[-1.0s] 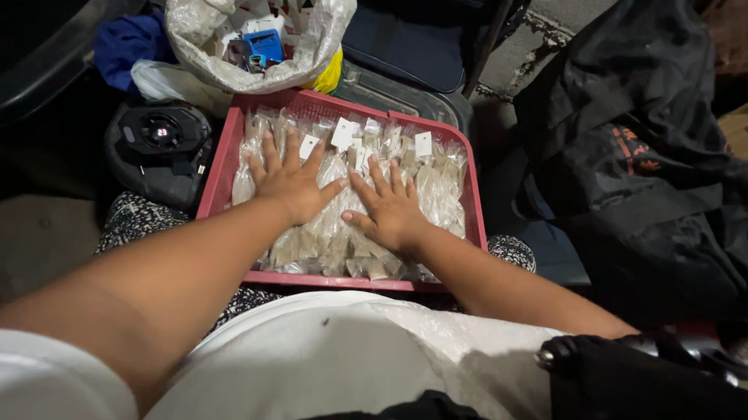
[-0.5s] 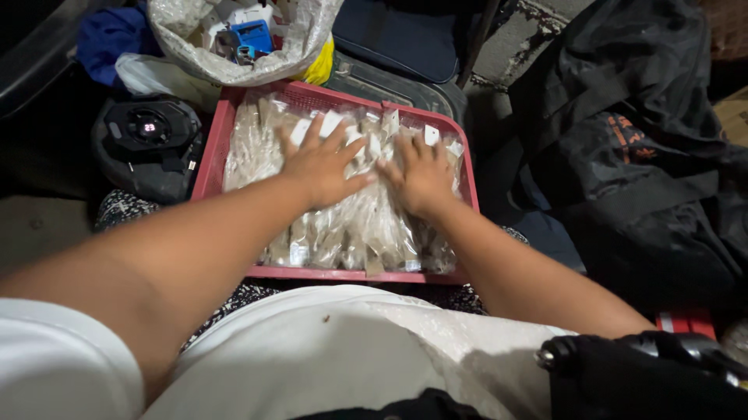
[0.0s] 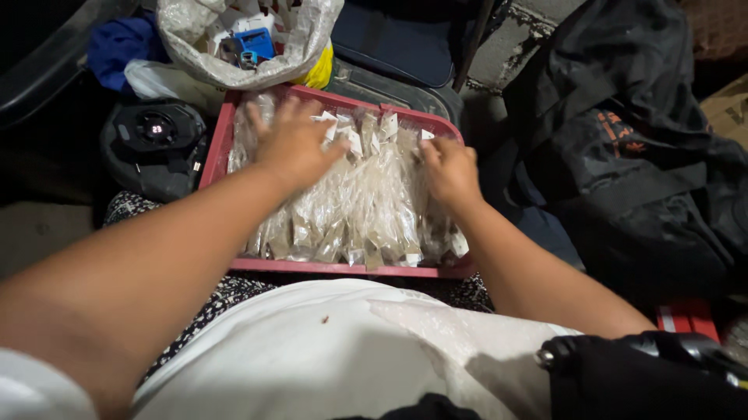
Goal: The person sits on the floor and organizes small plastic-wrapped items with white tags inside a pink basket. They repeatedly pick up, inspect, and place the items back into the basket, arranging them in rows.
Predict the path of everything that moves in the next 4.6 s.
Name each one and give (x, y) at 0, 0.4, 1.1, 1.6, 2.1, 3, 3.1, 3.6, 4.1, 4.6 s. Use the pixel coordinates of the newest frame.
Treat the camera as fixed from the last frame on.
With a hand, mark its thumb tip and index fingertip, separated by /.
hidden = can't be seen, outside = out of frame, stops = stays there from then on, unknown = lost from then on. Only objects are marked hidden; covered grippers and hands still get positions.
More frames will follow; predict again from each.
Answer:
pink plastic basket: (341, 182) (349, 178) (395, 194) (384, 200) (376, 198) (372, 199) (374, 195) (367, 190) (372, 193) (358, 194)
pile of plastic-wrapped items with white tags: (346, 187) (352, 185) (386, 199) (377, 208) (371, 206) (367, 204) (370, 203) (364, 194) (374, 199) (359, 202)
left hand: (347, 148)/(331, 122) (306, 147)/(283, 113) (370, 217)/(348, 159) (360, 237)/(338, 178) (390, 166)/(360, 122) (345, 150)/(334, 121) (326, 156)/(322, 123) (262, 158)/(271, 128) (288, 165)/(279, 131) (317, 170)/(315, 142)
right hand: (423, 151)/(428, 148) (459, 177)/(469, 154) (443, 189)/(464, 165) (429, 211)/(439, 188) (446, 159)/(457, 157) (367, 199)/(384, 158) (365, 206)/(381, 164) (369, 166)/(375, 145) (306, 226)/(302, 191) (343, 157)/(331, 147)

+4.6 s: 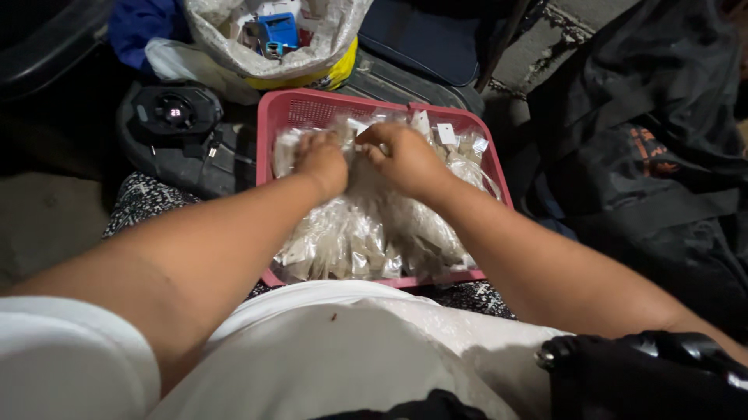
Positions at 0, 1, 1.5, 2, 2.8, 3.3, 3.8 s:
pink plastic basket: (381, 190) (389, 198) (396, 208) (377, 193) (363, 186) (370, 186) (382, 193)
pile of plastic-wrapped items with white tags: (380, 198) (392, 204) (397, 212) (378, 198) (364, 191) (373, 190) (375, 195)
left hand: (340, 164)/(339, 136) (341, 149)/(290, 140) (320, 111)/(331, 149) (344, 161)/(292, 127) (342, 160)/(304, 114) (422, 193)/(411, 148) (446, 181)/(434, 142)
right hand: (370, 153)/(359, 141) (327, 209)/(313, 169) (309, 200)/(299, 175) (390, 131)/(398, 108) (435, 136)/(447, 131) (437, 163)/(437, 150) (426, 194)/(431, 175)

